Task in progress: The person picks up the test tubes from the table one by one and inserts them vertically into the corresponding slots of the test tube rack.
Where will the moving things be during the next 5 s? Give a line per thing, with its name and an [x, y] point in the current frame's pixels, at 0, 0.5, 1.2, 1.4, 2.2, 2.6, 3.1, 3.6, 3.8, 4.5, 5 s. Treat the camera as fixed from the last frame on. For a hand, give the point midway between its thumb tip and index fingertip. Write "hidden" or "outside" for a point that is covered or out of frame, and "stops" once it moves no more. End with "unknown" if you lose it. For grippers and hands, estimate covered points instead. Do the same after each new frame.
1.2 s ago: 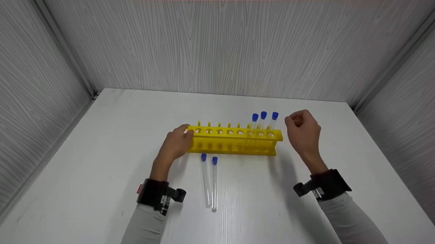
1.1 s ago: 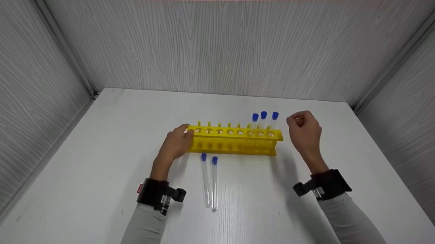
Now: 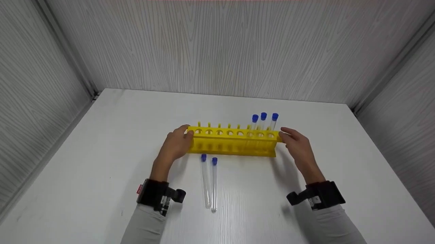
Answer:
clear test tube with blue cap: [206, 181] [206, 181] [206, 181] [206, 181] [206, 181] [206, 181] [206, 181] [207, 180] [205, 180] [200, 179] [194, 175]
left hand: [188, 125] [188, 125] [189, 125] [189, 125] [188, 121] [194, 135] [201, 158] [204, 169] [204, 168] [200, 167] [200, 164]

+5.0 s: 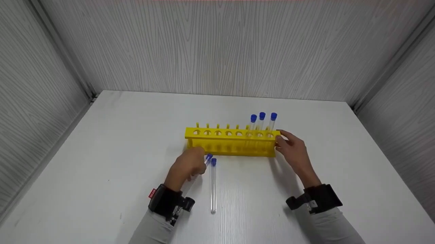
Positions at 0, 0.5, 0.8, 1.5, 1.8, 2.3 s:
clear test tube with blue cap: [194, 176] [194, 172] [197, 166] [215, 153] [223, 137] [233, 123]
left hand: [199, 165] [204, 159] [205, 154] [218, 139] [226, 126] [235, 109]

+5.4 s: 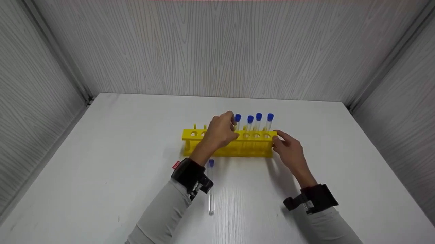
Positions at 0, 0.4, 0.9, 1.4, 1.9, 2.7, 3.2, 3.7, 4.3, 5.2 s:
clear test tube with blue cap: [211, 189] [211, 189] [211, 189] [211, 189] [211, 189] [211, 189] [212, 188] [209, 188] [203, 188] [203, 185]
left hand: [234, 127] [231, 127] [231, 128] [227, 128] [220, 141] [210, 166] [210, 176] [209, 177] [209, 174] [212, 170]

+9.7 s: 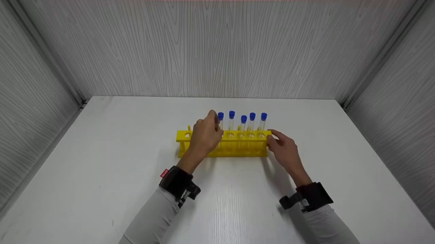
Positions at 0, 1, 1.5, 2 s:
left hand: [218, 123] [218, 124] [209, 119] [185, 112]

